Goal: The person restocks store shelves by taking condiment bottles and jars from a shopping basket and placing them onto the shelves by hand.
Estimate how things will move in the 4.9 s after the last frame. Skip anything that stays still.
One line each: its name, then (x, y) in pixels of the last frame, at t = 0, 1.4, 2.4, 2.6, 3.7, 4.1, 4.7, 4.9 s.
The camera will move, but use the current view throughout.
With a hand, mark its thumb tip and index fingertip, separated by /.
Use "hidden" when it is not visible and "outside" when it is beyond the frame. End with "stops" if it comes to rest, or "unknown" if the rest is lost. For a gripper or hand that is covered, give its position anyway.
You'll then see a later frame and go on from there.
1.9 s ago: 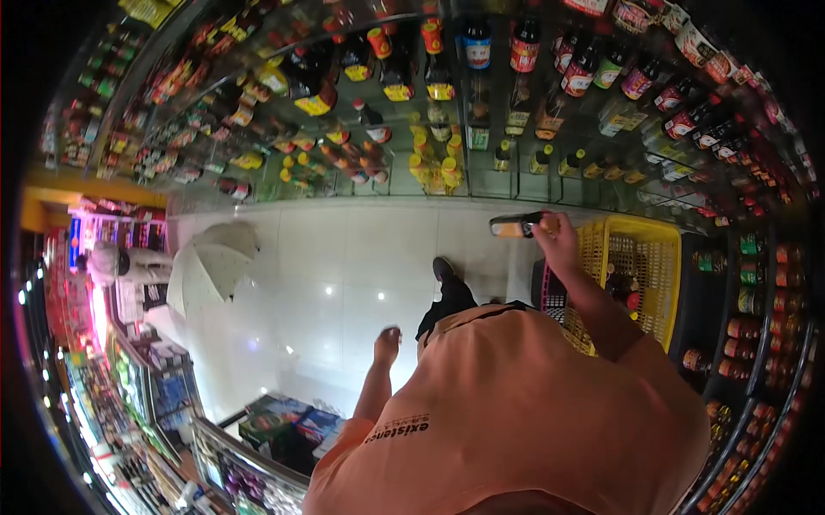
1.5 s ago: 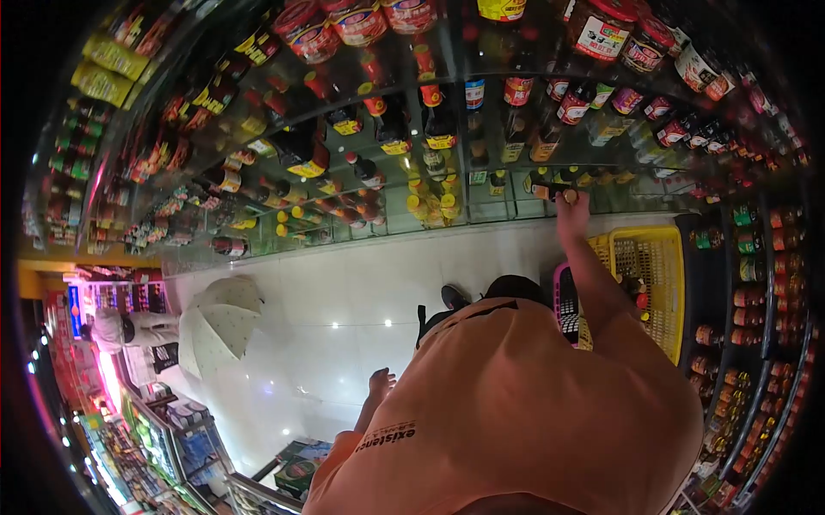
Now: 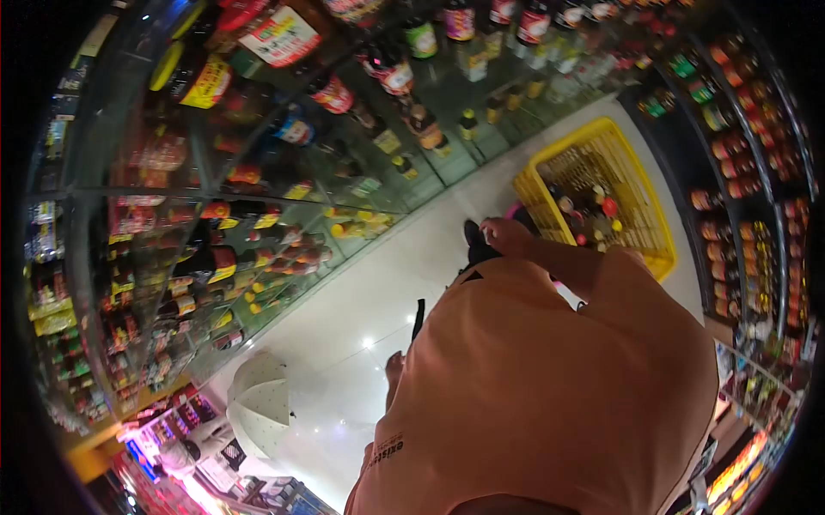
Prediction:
dark bottle with pale green label and gold cap: hidden (579, 189) (500, 278) (392, 316) (269, 240) (275, 219) hidden hidden
left hand: (397, 352)/(397, 347) (447, 375)/(445, 371) (475, 299)/(456, 271) (436, 309)/(414, 275) (305, 232)/(293, 228) (296, 213)/(286, 209) (364, 288)/(359, 280) (406, 331)/(405, 329)
right hand: (489, 236)/(485, 228) (577, 200)/(583, 197) (526, 228)/(525, 216) (423, 288)/(421, 271) (507, 291)/(511, 284) (515, 291)/(518, 286) (571, 265)/(574, 267) (608, 244)/(616, 241)

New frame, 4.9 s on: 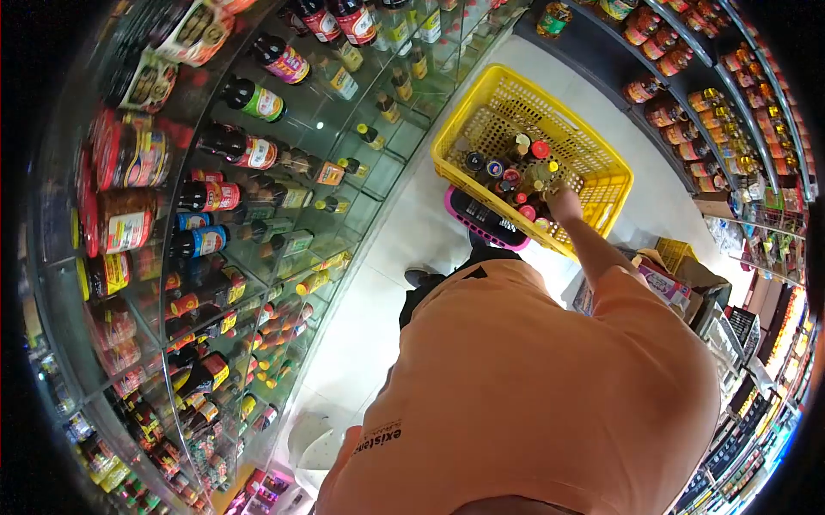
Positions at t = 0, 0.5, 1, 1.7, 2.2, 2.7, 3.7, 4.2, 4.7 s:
clear vinegar bottle with yellow cap: (543, 174) (539, 171) (564, 159) (512, 224) (384, 318) (367, 349) (630, 362) (665, 322) (707, 247)
left hand: (395, 355)/(395, 353) (420, 346)/(416, 344) (416, 332)/(414, 329) (464, 269)/(485, 252) (371, 368)/(381, 339) (360, 387)/(361, 364) (613, 373)/(613, 354) (649, 308)/(646, 297) (642, 219)/(638, 218)
right hand: (546, 195)/(553, 187) (538, 168)/(552, 163) (588, 156)/(590, 149) (558, 169)/(537, 157) (364, 283)/(360, 276) (347, 346)/(351, 335) (656, 369)/(655, 358) (684, 331)/(686, 325) (719, 250)/(718, 244)

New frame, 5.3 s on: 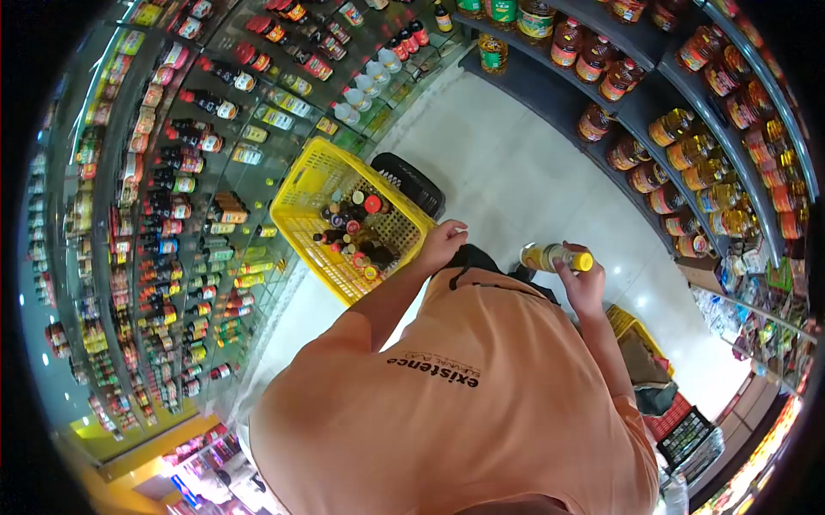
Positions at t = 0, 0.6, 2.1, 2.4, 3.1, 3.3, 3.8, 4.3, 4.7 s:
clear vinegar bottle with yellow cap: (554, 259) (520, 131) (320, 46) (301, 78) (309, 88) hidden hidden hidden hidden
dark vinegar bottle with maroon label: hidden hidden hidden (344, 213) (344, 213) (344, 213) (344, 213) (340, 212) (304, 204)
left hand: (464, 236)/(464, 230) (469, 161)/(464, 153) (406, 170)/(400, 179) (381, 185)/(377, 191) (378, 223)/(371, 240) (369, 219)/(366, 232) (324, 197)/(315, 211) (331, 202)/(326, 212) (300, 204)/(293, 214)
right hand: (558, 260)/(567, 246) (533, 115)/(536, 116) (325, 44)/(322, 41) (300, 78)/(304, 73) (296, 90)/(300, 89) (299, 86)/(298, 83) (344, 87)/(342, 87) (375, 71)/(374, 73) (326, 102)/(326, 105)

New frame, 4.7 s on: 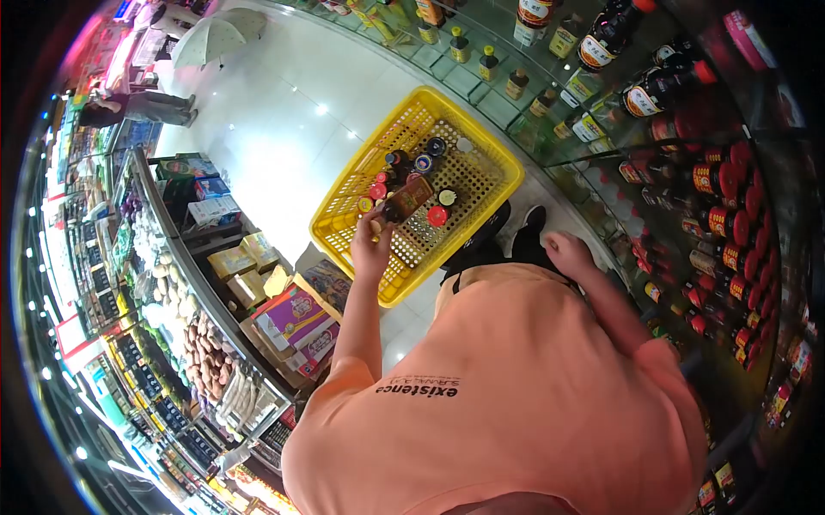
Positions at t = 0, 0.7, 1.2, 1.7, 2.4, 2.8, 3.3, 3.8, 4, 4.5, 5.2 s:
dark vinegar bottle with maroon label: (404, 203) (485, 266) (561, 324) (599, 379) (626, 356) (665, 269) (682, 232) (673, 209) (662, 201) stops
large soy sauce bottle with yellow label and gold cap: (378, 217) (378, 217) (378, 217) (378, 217) (378, 217) (378, 217) (378, 217) (378, 217) (378, 217) (378, 217) (374, 241)
left hand: (390, 226)/(378, 214) (423, 240)/(428, 212) (535, 303)/(540, 273) (606, 375)/(610, 363) (611, 402)/(633, 392) (474, 335)/(474, 324) (445, 364)/(439, 356) (462, 355)/(459, 347) (451, 334)/(446, 327) (370, 223)/(349, 216) (371, 247)/(360, 250)
right hand: (549, 245)/(548, 238) (534, 297)/(518, 267) (601, 364)/(591, 339) (617, 408)/(615, 390) (625, 370)/(642, 358) (662, 278)/(678, 273) (676, 237)/(693, 233) (681, 221)/(696, 218) (666, 228)/(678, 222) (576, 330)/(576, 325) (563, 293)/(565, 287)

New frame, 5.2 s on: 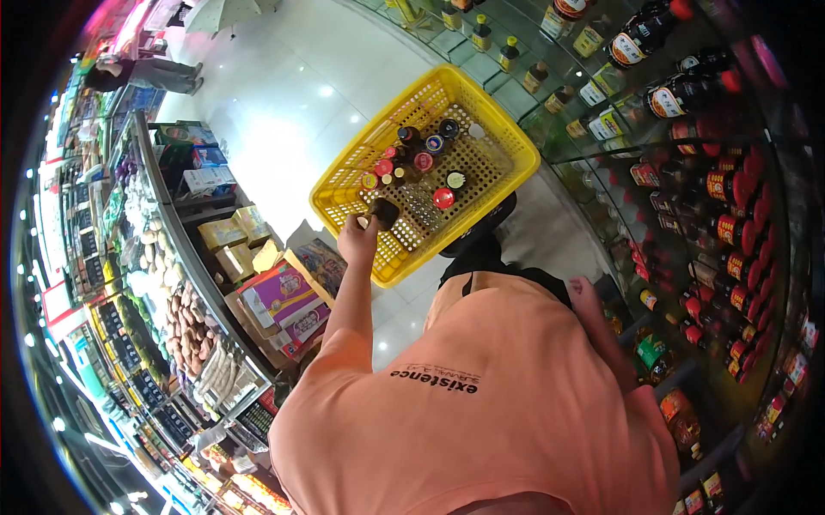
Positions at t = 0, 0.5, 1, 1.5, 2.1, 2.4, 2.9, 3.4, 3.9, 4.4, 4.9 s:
large soy sauce bottle with yellow label and gold cap: (378, 216) (467, 306) (533, 389) (418, 357) (305, 356) (284, 319) (233, 230) (185, 161) (187, 99) (205, 33) outside
left hand: (377, 219)/(364, 221) (433, 349)/(423, 326) (547, 407)/(553, 369) (398, 427)/(391, 382) (288, 396)/(284, 361) (269, 361)/(265, 323) (257, 290)/(263, 291) (219, 249)/(226, 250) (183, 112)/(186, 102) (219, 33)/(225, 20) outside
right hand: (569, 287)/(571, 281) (545, 300)/(543, 276) (557, 445)/(529, 397) (415, 430)/(410, 386) (270, 356)/(273, 347) (248, 307)/(251, 301) (210, 213)/(212, 205) (171, 157)/(171, 151) (178, 96)/(177, 90) (183, 27)/(182, 20) outside

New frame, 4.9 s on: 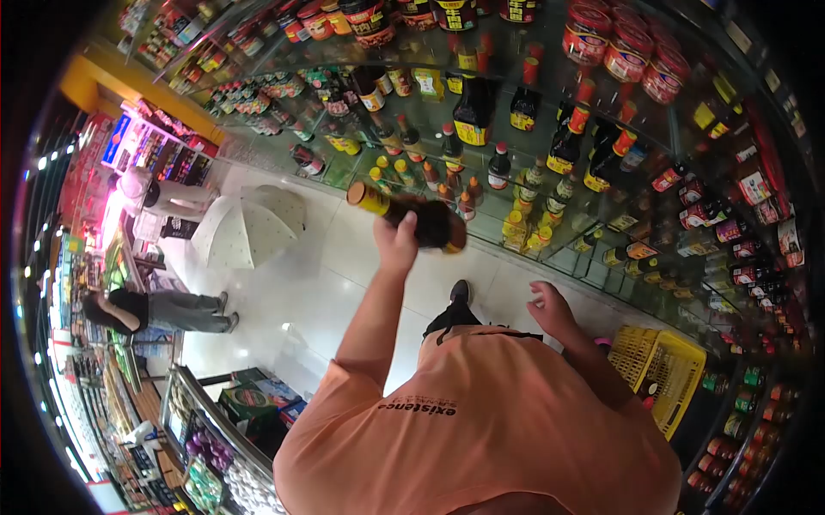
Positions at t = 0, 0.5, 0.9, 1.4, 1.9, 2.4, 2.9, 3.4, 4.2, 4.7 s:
large soy sauce bottle with yellow label and gold cap: (419, 220) (406, 114) (420, 96) (434, 98) stops
dark bottle with yellow and red label and red neck: hidden hidden hidden hidden hidden hidden (651, 396) (638, 385) (699, 419) (673, 404)
left hand: (414, 215)/(415, 202) (416, 114)/(405, 100) (428, 91)/(426, 85) (436, 80)/(434, 79) (451, 231)/(452, 232) (473, 312)/(468, 312) (526, 303)/(522, 302) (471, 388)/(471, 379) (623, 386)/(627, 369) (638, 410)/(641, 396)
right hand: (529, 307)/(532, 286) (528, 303)/(532, 296) (529, 317)/(532, 314) (529, 343)/(532, 341) (535, 410)/(538, 407) (566, 417)/(568, 414) (645, 407)/(650, 405) (635, 385)/(638, 385) (709, 427)/(710, 424) (711, 396)/(710, 389)

